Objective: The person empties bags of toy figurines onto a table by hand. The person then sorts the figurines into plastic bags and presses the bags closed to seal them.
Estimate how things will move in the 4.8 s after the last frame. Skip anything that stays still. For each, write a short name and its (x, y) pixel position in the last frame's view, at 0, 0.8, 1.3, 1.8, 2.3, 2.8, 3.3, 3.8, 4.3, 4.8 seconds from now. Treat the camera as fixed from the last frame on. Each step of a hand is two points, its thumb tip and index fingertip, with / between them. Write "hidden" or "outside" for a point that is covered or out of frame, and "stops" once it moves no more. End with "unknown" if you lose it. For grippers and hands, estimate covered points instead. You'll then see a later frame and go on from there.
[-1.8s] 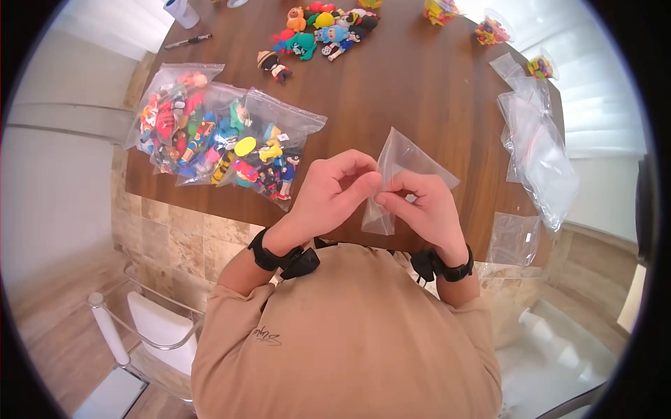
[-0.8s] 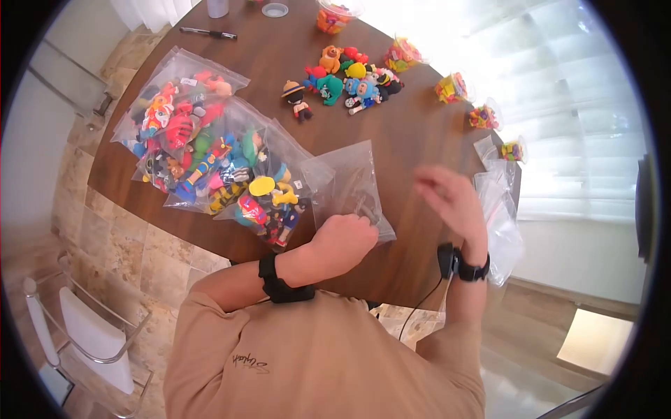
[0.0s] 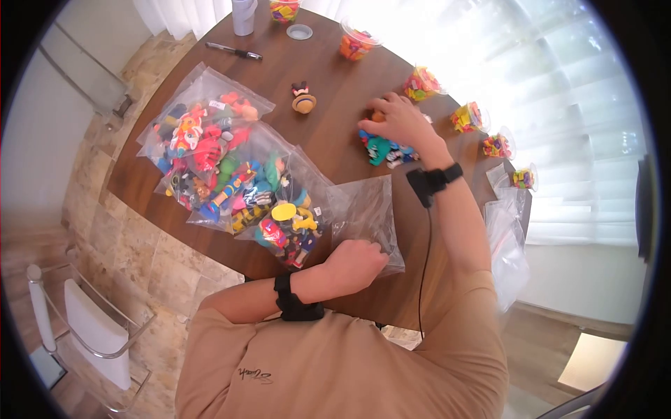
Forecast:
clear zip bag: (364, 218) (376, 232) (385, 232) (400, 248) (402, 243) (387, 242) (388, 242) (398, 247) (391, 244) (396, 247)
straw-hat figurine: (303, 98) (301, 90) (458, 276) (415, 279) (407, 258) (397, 266) (402, 265) (399, 266) (396, 266) hidden
light blue figurine: (397, 139) (446, 197) (446, 197) (446, 197) (446, 197) (445, 196) (431, 260) (390, 234) stops
black-haired soccer player figurine: (402, 157) (451, 210) (451, 210) (451, 210) (451, 210) (451, 210) (451, 210) (451, 210) (438, 255) (422, 258)
teal figurine: (377, 150) (416, 193) (447, 234) stops
Spider-Man figurine: (365, 135) (399, 167) (420, 188) stops
orange bear figurine: (377, 117) (431, 167) stops
left hand: (372, 268)/(369, 267) (375, 268)/(374, 268) (402, 262)/(398, 259) (416, 263)/(415, 257) (412, 259)/(413, 250) (399, 253)/(401, 248) (408, 247)/(406, 240) (412, 258)/(413, 251) (407, 250)/(405, 244) (414, 259)/(413, 251)
right hand: (364, 127)/(373, 109) (301, 119)/(301, 101) (454, 288)/(458, 265) (413, 290)/(417, 272) (406, 276)/(411, 256) (457, 220)/(461, 204) (448, 270)/(451, 256) (447, 246)/(446, 235) (449, 259)/(453, 245) (422, 269)/(433, 256)

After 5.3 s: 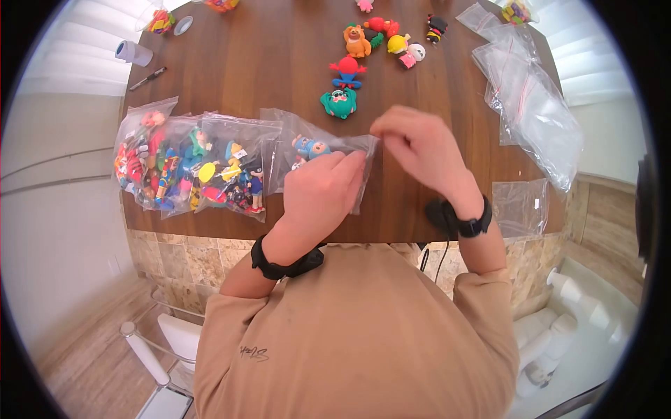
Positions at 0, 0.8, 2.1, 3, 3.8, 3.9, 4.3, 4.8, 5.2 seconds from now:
clear zip bag: (318, 155) (304, 145) (305, 139) (316, 137) (315, 131) (316, 123) (315, 128) (317, 131) (321, 133)
light blue figurine: (310, 147) hidden hidden (322, 122) (307, 119) (306, 119) (300, 117) stops
teal figurine: (339, 102) (371, 164) (340, 162) hidden hidden hidden hidden hidden hidden
Spider-Man figurine: (347, 71) (347, 71) (381, 140) hidden hidden hidden (325, 114) hidden hidden
white and pink panda figurine: (413, 54) (413, 54) (413, 54) (411, 60) (345, 97) (332, 106) (348, 108) (359, 116) hidden
yellow-haired figurine: (397, 44) (397, 44) (397, 44) (397, 44) (397, 44) (397, 44) (398, 48) (411, 77) (384, 116)
left hand: (356, 164)/(358, 155) (350, 133)/(351, 129) (355, 107)/(358, 110) (377, 150)/(383, 141) (382, 129)/(394, 113) (373, 125)/(383, 108) (353, 136)/(355, 122) (357, 131)/(359, 104) (377, 141)/(379, 115)
right hand: (386, 142)/(371, 132) (381, 165)/(369, 144) (396, 153)/(378, 113) (415, 63)/(415, 49) (359, 149)/(359, 119) (362, 144)/(359, 116) (402, 64)/(392, 46) (412, 75)/(400, 73) (366, 140)/(359, 132)

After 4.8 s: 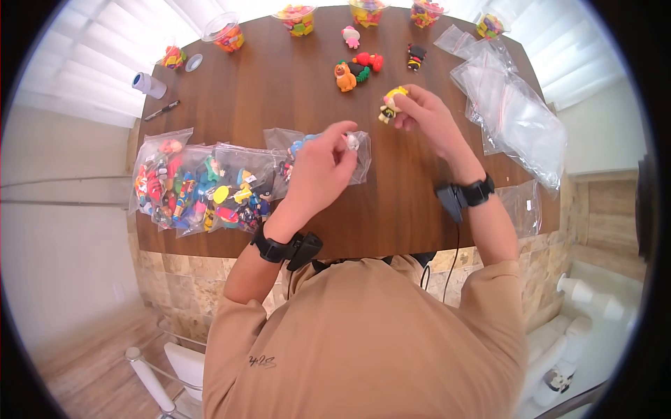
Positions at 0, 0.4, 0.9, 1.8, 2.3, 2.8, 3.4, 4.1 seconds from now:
clear zip bag: (317, 155) (319, 156) (329, 166) (352, 196) (351, 147) (354, 144) (352, 153) (358, 181)
light blue figurine: (302, 145) (304, 148) hidden hidden (331, 174) (332, 169) hidden hidden
teal figurine: hidden hidden (326, 189) (375, 210) (369, 158) (370, 155) (364, 170) (361, 173)
Spider-Man figurine: hidden hidden hidden (336, 219) (344, 160) (346, 158) (339, 176) hidden
white and pink panda figurine: (351, 140) hidden hidden (330, 198) (334, 138) (335, 133) (329, 156) hidden
yellow-haired figurine: (393, 103) (372, 139) (344, 186) (358, 213) (366, 134) (376, 131) (374, 148) (365, 190)
left hand: (350, 154)/(350, 130) (367, 160)/(367, 137) (356, 151)/(364, 138) (312, 163)/(321, 158) (335, 104)/(338, 104) (333, 94)/(340, 98) (308, 122)/(318, 115) (358, 171)/(363, 144)
right hand: (393, 101)/(384, 100) (359, 161)/(353, 155) (360, 204)/(353, 210) (404, 212)/(412, 200) (387, 112)/(390, 109) (396, 108)/(398, 113) (418, 136)/(416, 122) (387, 175)/(392, 160)

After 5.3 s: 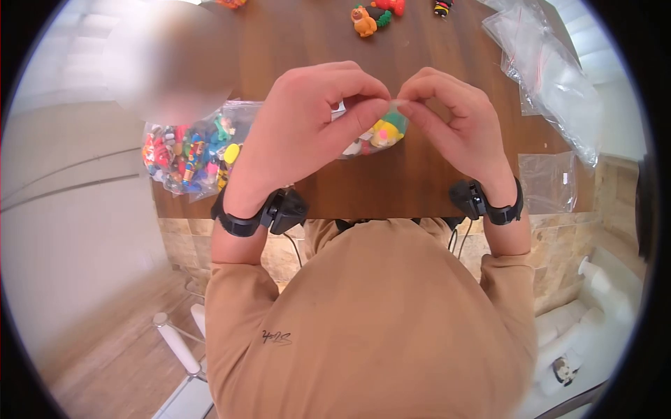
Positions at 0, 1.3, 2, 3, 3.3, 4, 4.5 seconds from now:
clear zip bag: (373, 131) (383, 122) (388, 114) (393, 117) (396, 118) (384, 115) (380, 85)
teal figurine: (395, 119) (398, 106) (402, 95) (402, 95) (405, 96) (394, 93) (409, 75)
white and pink panda figurine: (353, 148) (366, 136) (372, 130) (381, 131) (382, 136) (373, 136) (373, 102)
yellow-haired figurine: (386, 133) (395, 123) (401, 115) (402, 117) (404, 117) (396, 118) (404, 96)
left hand: (374, 108)/(378, 103) (374, 97)/(371, 87) (379, 84)/(373, 78) (386, 83)/(386, 78) (386, 83)/(386, 80) (369, 90)/(368, 91) (319, 99)/(316, 91)
right hand: (403, 104)/(405, 98) (401, 87)/(402, 81) (401, 73)/(401, 64) (407, 77)/(406, 69) (406, 81)/(405, 73) (402, 81)/(407, 73) (431, 46)/(429, 41)

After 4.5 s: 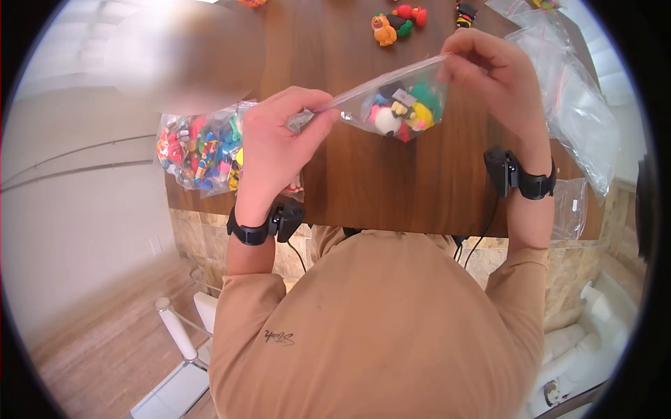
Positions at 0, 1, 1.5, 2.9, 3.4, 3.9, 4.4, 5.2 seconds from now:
clear zip bag: (393, 103) (405, 96) (429, 123) (420, 125) (409, 115) (389, 111) (384, 107) (358, 112)
light blue figurine: hidden (378, 99) hidden hidden (387, 109) (359, 108) (359, 107) hidden
teal figurine: (424, 94) (431, 95) hidden hidden (426, 110) (411, 112) (407, 109) hidden
Spider-Man figurine: (403, 131) (399, 126) (429, 147) hidden hidden (386, 139) (380, 138) hidden
white and pink panda figurine: (385, 119) (390, 109) (431, 129) (419, 124) (399, 123) (376, 123) (369, 119) (340, 110)
yellow-haired figurine: (416, 115) (422, 105) hidden hidden (422, 125) (402, 124) (399, 121) (377, 115)
left hand: (332, 112)/(328, 104) (342, 86)/(339, 82) (422, 94)/(426, 90) (403, 97)/(403, 91) (379, 96)/(373, 92) (342, 94)/(340, 89) (330, 87)/(331, 83) (362, 108)/(338, 74)
right hand: (448, 66)/(446, 60) (478, 51)/(468, 48) (449, 104)/(444, 80) (427, 102)/(435, 92) (437, 93)/(447, 85) (447, 85)/(454, 78) (452, 93)/(443, 60) (365, 80)/(359, 80)

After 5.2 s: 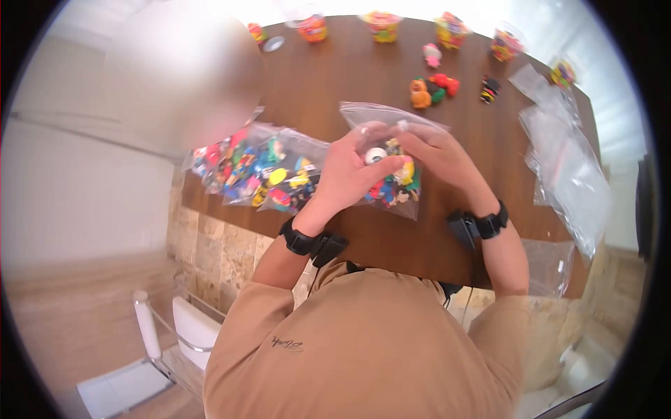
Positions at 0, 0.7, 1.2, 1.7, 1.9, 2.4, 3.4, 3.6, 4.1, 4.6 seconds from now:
clear zip bag: (388, 162) (268, 161) stops
clear zip bag: (548, 268) (548, 268) (548, 268) (548, 268) (545, 271) (529, 231) (384, 171) (377, 158) (377, 160) (381, 156)
white and pink panda figurine: (375, 157) (254, 150) stops
yellow-haired figurine: (402, 168) (272, 151) (289, 146) stops
orange bear figurine: (419, 94) (423, 105) (433, 148) (433, 148) (433, 148) (433, 148) (433, 148) (427, 147) (438, 186) (402, 180)
green and black figurine: (435, 92) (440, 115) (442, 133) stops
red figurine: (446, 83) (457, 118) (464, 146) (460, 134) stops
left hand: (396, 160)/(380, 126) (253, 149)/(239, 115) (281, 172)/(270, 137) (400, 257)/(417, 226) (402, 254)/(415, 225) (399, 250)/(414, 216) (382, 199)/(380, 196) (382, 193)/(379, 190) (388, 185)/(385, 184) (401, 190)/(402, 188)
right hand: (403, 137)/(395, 136) (419, 124)/(420, 94) (457, 171)/(448, 127) (572, 258)/(591, 240) (563, 267)/(582, 251) (547, 258)/(546, 261) (419, 197)/(427, 189) (422, 171)/(429, 147) (441, 199)/(442, 184) (413, 188)/(411, 187)

